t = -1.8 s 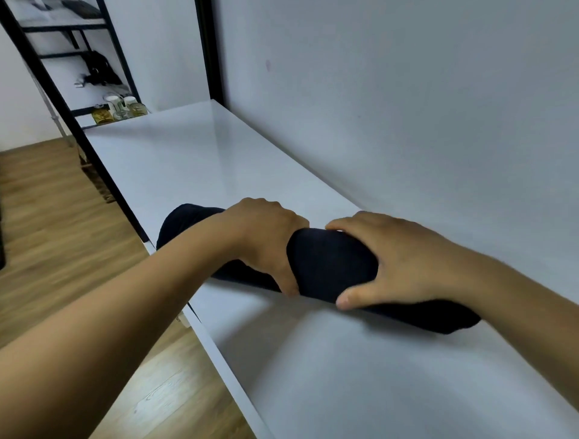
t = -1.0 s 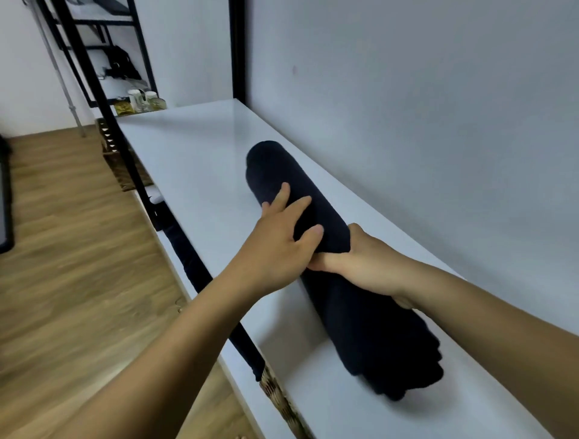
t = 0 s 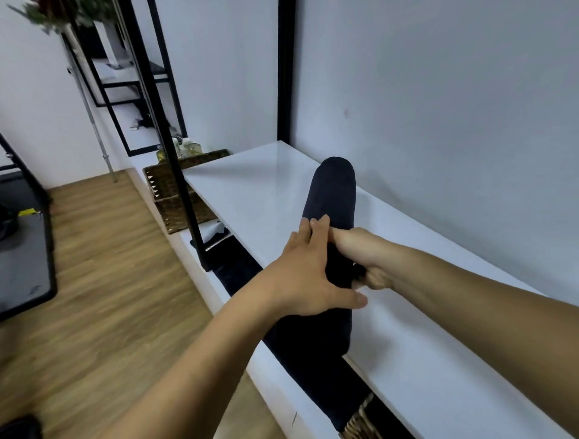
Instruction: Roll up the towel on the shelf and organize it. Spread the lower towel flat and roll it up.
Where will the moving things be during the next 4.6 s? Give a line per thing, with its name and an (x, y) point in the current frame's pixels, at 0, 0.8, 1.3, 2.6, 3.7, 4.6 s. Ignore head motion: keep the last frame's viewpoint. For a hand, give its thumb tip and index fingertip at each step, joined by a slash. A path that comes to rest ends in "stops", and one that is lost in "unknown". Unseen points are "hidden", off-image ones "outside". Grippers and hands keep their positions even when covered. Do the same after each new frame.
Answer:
rolled navy towel: (327, 258) (265, 190) (242, 156) (247, 161) (250, 151) (250, 151)
navy towel with white logo: (289, 339) (289, 339) (289, 339) (289, 339) (289, 339) (278, 289)
left hand: (355, 294)/(322, 211) (222, 206)/(218, 175) (232, 166)/(229, 128) (249, 155)/(231, 136) (214, 291)/(219, 268) (241, 312)/(244, 313)
right hand: (308, 218)/(314, 243) (247, 157)/(268, 180) (233, 132)/(235, 147) (243, 130)/(245, 130) (220, 354)/(223, 320) (313, 386)/(308, 380)

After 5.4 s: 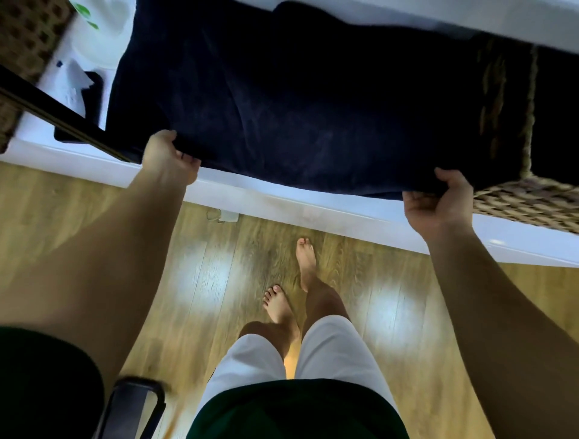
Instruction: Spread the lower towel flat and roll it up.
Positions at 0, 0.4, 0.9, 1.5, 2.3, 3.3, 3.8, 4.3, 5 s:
navy towel with white logo: (299, 109) (300, 105) (302, 111) (452, 205) (513, 19) outside outside outside outside
left hand: (179, 135)/(183, 132) (167, 102)/(156, 101) (95, 82)/(105, 96) unknown
right hand: (426, 168)/(422, 166) (426, 147)/(436, 142) (474, 158)/(468, 149) outside outside outside outside outside outside

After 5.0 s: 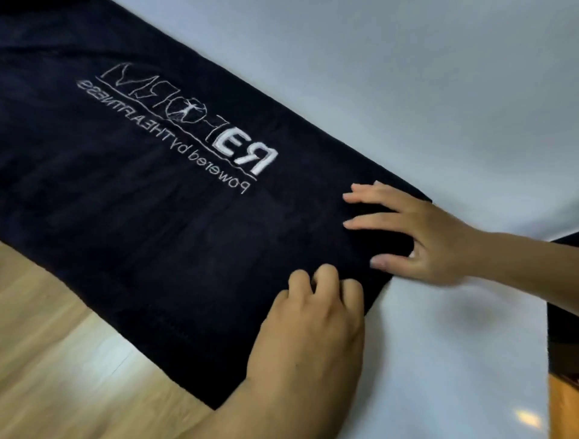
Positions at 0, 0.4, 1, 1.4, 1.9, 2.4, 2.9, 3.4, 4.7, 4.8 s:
navy towel with white logo: (172, 172) (156, 169) (129, 164) (125, 167) (120, 159) (108, 153) (104, 143) (85, 133) (95, 152) (92, 153)
left hand: (326, 349)/(325, 342) (297, 311)/(306, 309) (254, 338)/(256, 331) (235, 333)/(228, 340) (221, 256)/(206, 249) (225, 277)/(201, 261) (210, 254)/(195, 256) (170, 182)/(167, 204) (233, 221)/(164, 165) (234, 231)/(160, 165)
right hand: (373, 258)/(349, 225) (402, 205)/(363, 210) (335, 180)/(342, 158) (370, 190)/(346, 192) (315, 174)/(317, 179) (293, 164)/(300, 157) (292, 160)/(278, 165) (234, 149)/(235, 113) (237, 166)/(239, 165) (224, 154)/(250, 163)

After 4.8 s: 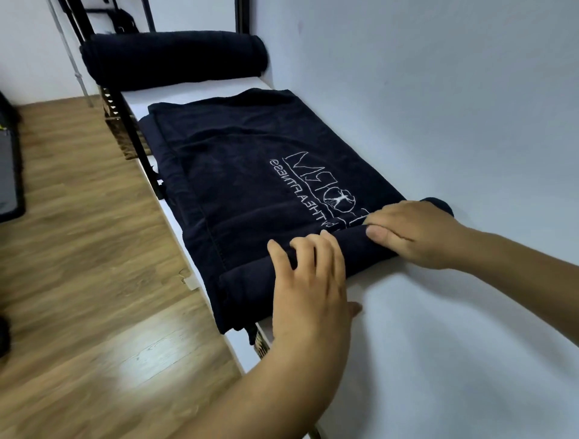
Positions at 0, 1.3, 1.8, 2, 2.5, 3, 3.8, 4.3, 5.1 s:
navy towel with white logo: (276, 204) (273, 205) (279, 195) (280, 189) (282, 208) (277, 214) (290, 236) (294, 222) (295, 233)
left hand: (359, 292)/(324, 226) (337, 280)/(299, 234) (339, 258)/(293, 226) (336, 258)/(292, 222) (342, 269)/(299, 234) (349, 292)/(305, 249) (331, 305)/(298, 248) (330, 280)/(287, 231) (302, 300)/(280, 243)
right hand: (368, 227)/(378, 237) (332, 228)/(356, 239) (334, 224)/(338, 213) (325, 205)/(336, 213) (334, 200)/(357, 225) (315, 205)/(349, 223) (343, 234)/(350, 245) (331, 199)/(343, 222) (328, 259)/(318, 247)

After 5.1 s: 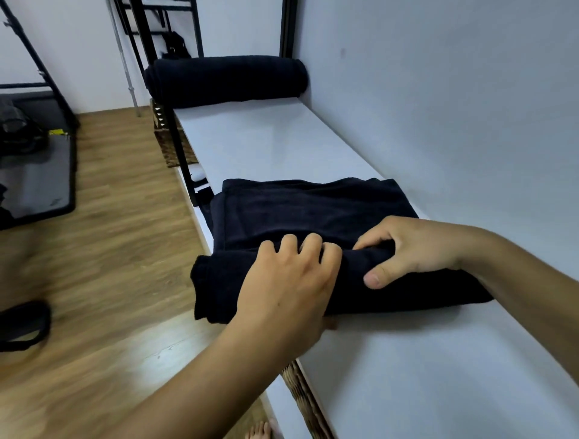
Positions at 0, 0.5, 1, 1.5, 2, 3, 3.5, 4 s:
navy towel with white logo: (330, 253) (330, 247) (339, 247) (323, 244) (321, 237) (340, 242) (332, 228) (256, 136)
left hand: (333, 321)/(316, 262) (342, 305)/(314, 259) (361, 293)/(350, 230) (355, 272)/(326, 226) (332, 263)/(314, 201) (358, 208)/(345, 173) (356, 300)/(359, 240) (223, 175)/(204, 139)
right hand: (363, 284)/(351, 269) (357, 258)/(351, 240) (382, 284)/(353, 247) (371, 248)/(350, 210) (370, 239)/(344, 222) (362, 205)/(367, 238) (326, 171)/(352, 155) (278, 101)/(303, 104)

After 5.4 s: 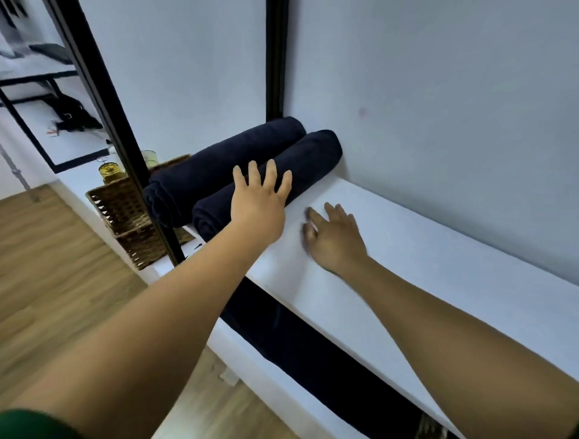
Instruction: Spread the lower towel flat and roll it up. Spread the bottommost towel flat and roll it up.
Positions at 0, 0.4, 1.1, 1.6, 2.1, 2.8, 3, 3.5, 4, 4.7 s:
navy towel with white logo: (269, 183) (282, 199) hidden hidden hidden hidden hidden hidden hidden hidden
navy towel with white logo: (321, 367) (321, 367) (321, 367) (294, 332) (290, 331) (295, 324) (296, 329) (292, 328) (296, 333) (320, 384)
left hand: (278, 209)/(284, 167) (326, 311)/(319, 272) (274, 387)/(276, 358) (276, 356)/(270, 354) (305, 350)/(305, 357) (244, 299)/(236, 296) (239, 323)/(237, 323) (293, 359)/(289, 366) (291, 343)/(295, 349) (299, 426)/(307, 423)
right hand: (308, 225)/(311, 208) (348, 313)/(352, 280) (337, 426)/(344, 394) (355, 413)/(349, 386) (347, 390)/(356, 374) (403, 399)/(395, 367) outside/(375, 413) (387, 382)/(387, 380) (405, 379)/(396, 363) (368, 379)/(355, 379)

